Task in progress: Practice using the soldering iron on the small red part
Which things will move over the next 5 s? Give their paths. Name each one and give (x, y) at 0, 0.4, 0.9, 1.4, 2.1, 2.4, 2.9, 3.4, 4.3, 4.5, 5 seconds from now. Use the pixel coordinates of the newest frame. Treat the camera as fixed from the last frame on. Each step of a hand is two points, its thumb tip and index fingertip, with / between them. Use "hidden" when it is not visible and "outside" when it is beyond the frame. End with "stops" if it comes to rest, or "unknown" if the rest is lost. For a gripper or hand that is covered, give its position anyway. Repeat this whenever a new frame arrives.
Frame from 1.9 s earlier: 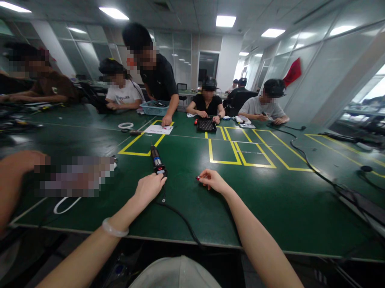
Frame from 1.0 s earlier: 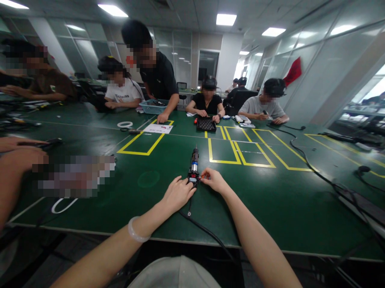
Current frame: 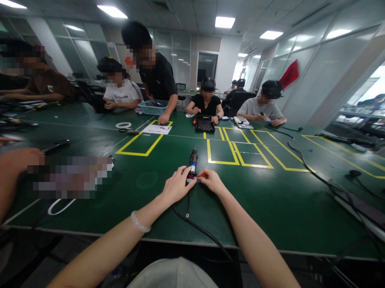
black corded tool with blue label: (192, 166) (193, 163) (173, 163) (130, 162) (130, 159) (126, 166) (126, 166) (126, 166) (127, 166) (128, 166) (148, 163)
left hand: (195, 180)/(192, 169) (200, 177)/(197, 175) (175, 180)/(175, 177) (132, 175)/(133, 172) (143, 169)/(139, 169) (192, 167)/(195, 168) (197, 177)/(200, 175) (196, 179)/(201, 173) unknown

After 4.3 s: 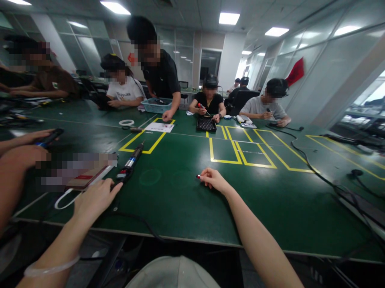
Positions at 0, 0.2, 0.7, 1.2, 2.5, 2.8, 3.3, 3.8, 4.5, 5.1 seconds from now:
black corded tool with blue label: (132, 163) (132, 163) (153, 160) (195, 162) (201, 165) (201, 161) (201, 161) (201, 161) (177, 163) (131, 159)
right hand: (200, 178)/(202, 176) (200, 178)/(201, 177) (200, 178)/(202, 176) (204, 177)/(205, 175) (205, 177)/(207, 175) (207, 177)/(207, 175) (207, 177)/(207, 176) (207, 175)/(207, 176) stops

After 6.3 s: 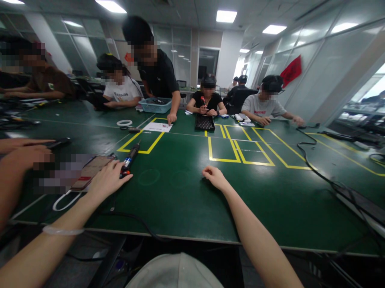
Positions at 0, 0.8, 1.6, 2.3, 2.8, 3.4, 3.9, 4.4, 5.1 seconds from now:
black corded tool with blue label: (129, 161) (128, 159) (128, 159) (128, 159) (126, 161) (137, 160) (181, 161) (196, 164) (196, 162)
small red part: hidden (201, 167) (200, 170) (199, 174) (198, 174) (198, 175) (200, 176) (202, 177) hidden
left hand: (131, 173)/(124, 165) (202, 165)/(204, 168) (203, 175)/(205, 169) (144, 171)/(142, 163) (121, 180)/(113, 189) (145, 175)/(140, 179) (186, 181)/(180, 182) (199, 185)/(193, 186) (199, 171)/(198, 165)

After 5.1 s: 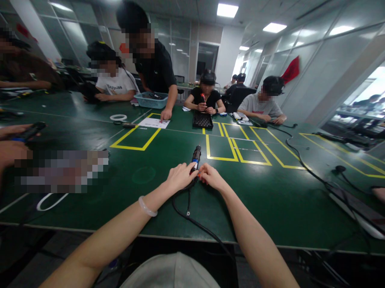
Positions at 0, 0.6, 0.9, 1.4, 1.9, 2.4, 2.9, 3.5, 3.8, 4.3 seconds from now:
black corded tool with blue label: (195, 161) (197, 160) (182, 160) (137, 154) (132, 154) (128, 159) stops
left hand: (197, 170)/(196, 164) (200, 177)/(199, 173) (183, 179)/(183, 175) (138, 169)/(138, 167) (132, 168)/(131, 163) (196, 168)/(197, 168) (202, 176)/(203, 173) (199, 176)/(201, 173) (198, 177)/(201, 173) (192, 172)/(194, 167)
right hand: (204, 176)/(200, 172) (205, 174)/(202, 170) (205, 174)/(202, 171) (203, 175)/(200, 174) (202, 174)/(200, 174) (201, 173)/(200, 173) (201, 168)/(203, 173) (198, 175)/(200, 173) stops

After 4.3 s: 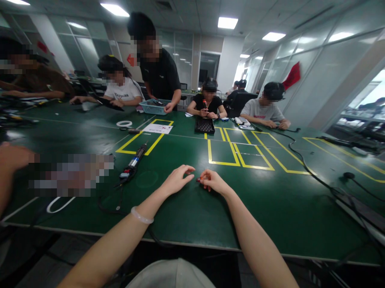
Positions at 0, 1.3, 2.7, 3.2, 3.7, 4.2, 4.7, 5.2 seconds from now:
black corded tool with blue label: (134, 162) (140, 162) (196, 165) (196, 164) (195, 163) (177, 161) (145, 158) (133, 158)
left hand: (193, 176)/(196, 171) (141, 180)/(140, 182) (199, 176)/(199, 168) (205, 176)/(205, 175) (203, 181)/(202, 181) (179, 179)/(179, 182) (147, 173)/(145, 175) (134, 170)/(133, 165)
right hand: (200, 182)/(202, 178) (199, 182)/(201, 179) (200, 185)/(202, 181) (202, 182)/(201, 180) (207, 179)/(203, 178) (204, 177)/(202, 177) stops

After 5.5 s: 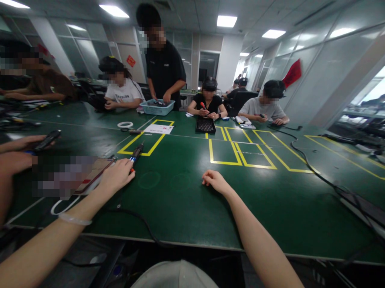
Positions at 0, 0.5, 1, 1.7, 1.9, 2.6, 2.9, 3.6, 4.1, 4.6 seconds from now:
black corded tool with blue label: (134, 159) (130, 165) (130, 165) (130, 165) (130, 165) (133, 163) (143, 160) (188, 169) (192, 171) (193, 171)
left hand: (134, 171)/(132, 168) (196, 167)/(199, 168) (203, 177)/(204, 172) (197, 178)/(197, 173) (183, 176)/(184, 167) (133, 181)/(128, 182) (150, 173)/(146, 176) (190, 193)/(187, 194) (193, 195)/(190, 196) (194, 195)/(191, 195)
right hand: (204, 178)/(203, 179) (203, 176)/(203, 178) (201, 174)/(202, 179) (198, 181)/(201, 178) (198, 181)/(200, 178) (197, 182)/(199, 179) (197, 181)/(199, 179) (201, 181)/(203, 177) (201, 185)/(202, 182) (198, 183)/(200, 182)

